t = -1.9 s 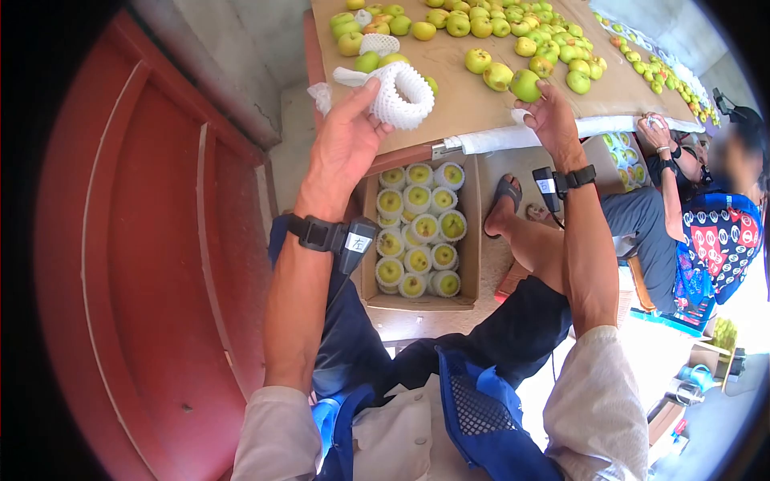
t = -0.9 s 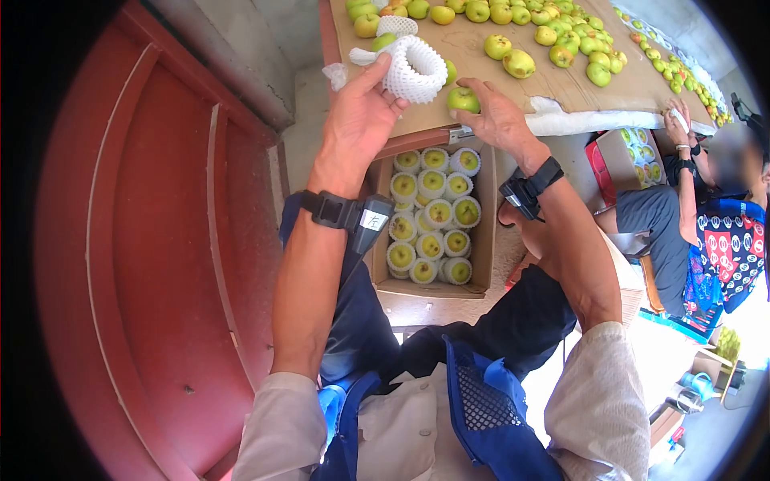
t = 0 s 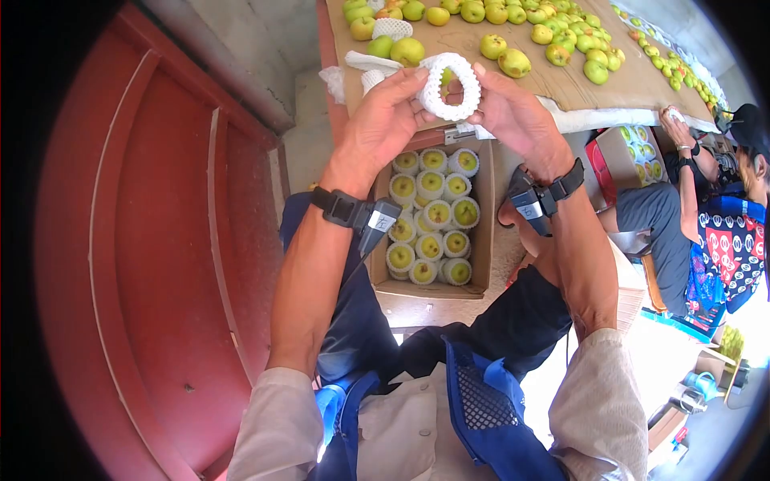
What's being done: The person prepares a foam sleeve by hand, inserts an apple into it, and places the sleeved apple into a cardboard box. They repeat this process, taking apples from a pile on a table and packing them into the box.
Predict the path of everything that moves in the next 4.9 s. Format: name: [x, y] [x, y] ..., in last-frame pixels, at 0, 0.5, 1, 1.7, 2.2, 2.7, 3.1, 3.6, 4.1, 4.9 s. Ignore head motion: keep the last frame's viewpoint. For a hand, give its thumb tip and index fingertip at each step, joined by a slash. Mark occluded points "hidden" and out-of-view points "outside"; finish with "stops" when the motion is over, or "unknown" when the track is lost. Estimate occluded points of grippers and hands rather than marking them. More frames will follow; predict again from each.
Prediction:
green apple: [461, 100] [464, 96] [460, 95] [462, 96] [463, 89] [462, 84] [464, 81] [471, 82] [468, 82] [440, 103]
white foam net sleeve: [450, 87] [460, 95] [460, 97] [462, 102] [461, 96] [460, 92] [463, 89] [472, 88] [467, 87] [441, 105]
left hand: [419, 73]/[436, 65] [439, 81]/[445, 85] [436, 86]/[440, 91] [435, 85]/[438, 92] [435, 81]/[443, 87] [430, 78]/[437, 80] [428, 78]/[440, 76] [441, 86]/[449, 84] [438, 83]/[448, 82] [409, 75]/[430, 77]
right hand: [482, 66]/[455, 68] [485, 75]/[472, 77] [470, 78]/[473, 81] [476, 75]/[475, 83] [482, 66]/[481, 76] [482, 61]/[480, 66] [486, 59]/[483, 63] [497, 50]/[492, 55] [500, 49]/[488, 54] [461, 73]/[454, 74]

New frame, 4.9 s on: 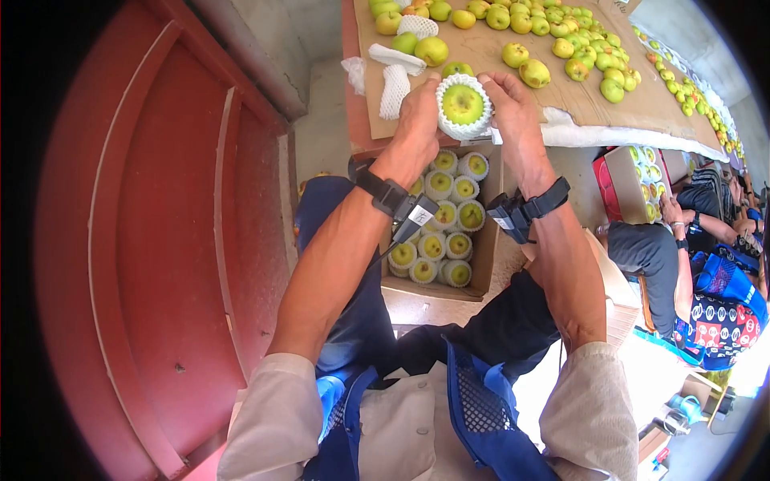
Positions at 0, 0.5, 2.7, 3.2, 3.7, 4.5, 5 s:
green apple: [463, 105] [457, 104] hidden hidden hidden [417, 210] [417, 210]
white foam net sleeve: [463, 107] [457, 108] hidden hidden hidden [417, 211] [417, 211]

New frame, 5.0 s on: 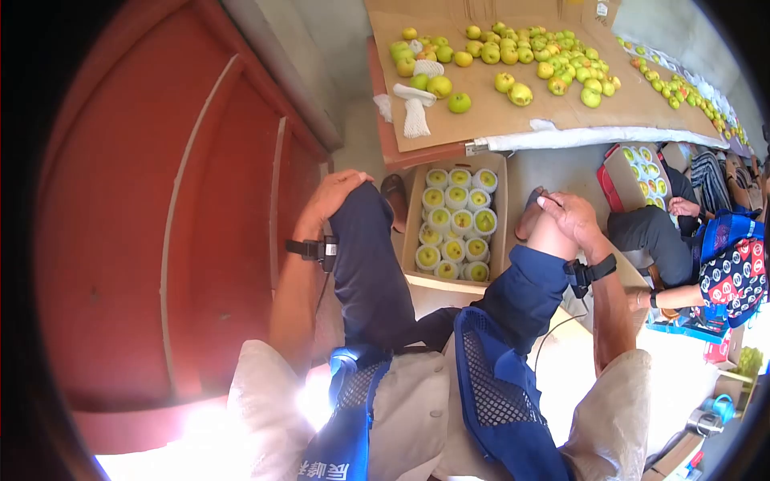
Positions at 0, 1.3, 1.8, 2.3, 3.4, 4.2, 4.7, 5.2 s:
right hand: [542, 201]/[545, 201] [536, 188]/[525, 199] [548, 193]/[533, 205] [561, 201]/[545, 212] [542, 295]/[534, 287] [572, 243]/[567, 241] [572, 242]/[569, 236] [575, 241]/[573, 233]

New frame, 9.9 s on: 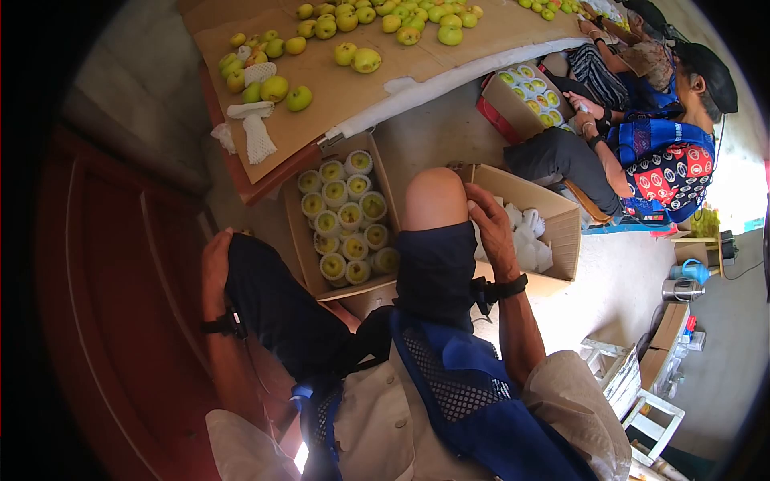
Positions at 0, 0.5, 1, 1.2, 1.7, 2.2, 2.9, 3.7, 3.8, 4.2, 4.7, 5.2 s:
white foam net sleeve: [257, 139] [257, 139] [257, 139] [257, 139] [257, 139] [257, 139] [254, 135] [273, 127] [275, 125] [276, 124] [271, 135] [278, 147]
left hand: [228, 230]/[239, 236] [228, 229]/[240, 235] [228, 229]/[239, 235] [228, 229]/[239, 235] [226, 231]/[237, 236] [228, 213]/[229, 215] [254, 133]/[248, 136] [259, 121]/[266, 116] [260, 122]/[268, 117] [258, 124]/[266, 118] [266, 129]/[269, 124] [268, 126]/[275, 126]
right hand: [471, 204]/[467, 188] [470, 225]/[469, 201] [449, 192]/[449, 170] [439, 188]/[438, 165] [352, 56]/[344, 47] [315, 82]/[312, 81] [295, 107]/[293, 103] [285, 119]/[285, 119] [288, 117]/[287, 116] [290, 115]/[290, 113] [283, 114]/[283, 95] [286, 128]/[291, 117]

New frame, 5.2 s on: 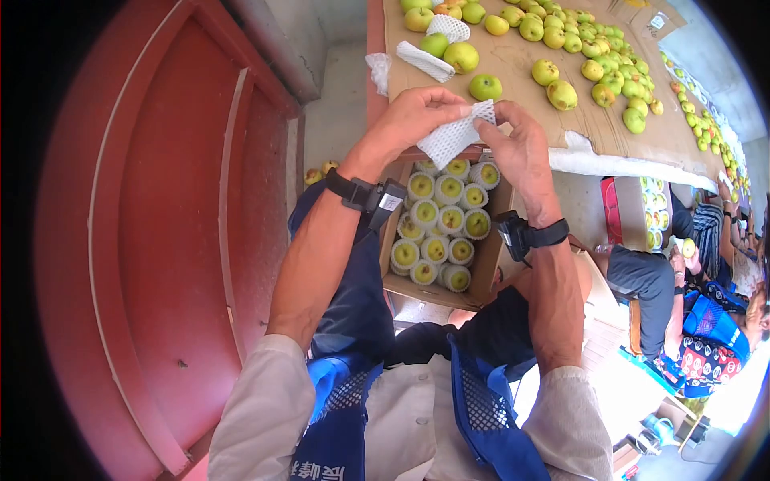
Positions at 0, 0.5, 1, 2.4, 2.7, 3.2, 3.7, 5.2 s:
white foam net sleeve: [455, 135] [479, 142] [488, 142] [476, 126] [493, 114] [481, 114] [476, 116] [483, 113]
left hand: [463, 109]/[464, 110] [463, 102]/[477, 112] [473, 119]/[487, 121] [461, 110]/[448, 103] [473, 114]/[469, 108] [473, 119]/[470, 108] [467, 113]/[464, 109] [454, 92]/[476, 96]
right hand: [479, 125]/[487, 114] [490, 121]/[484, 114] [489, 121]/[481, 116] [489, 115]/[499, 114] [508, 110]/[514, 111] [500, 117]/[507, 115] [491, 118]/[497, 105] [512, 110]/[493, 102]

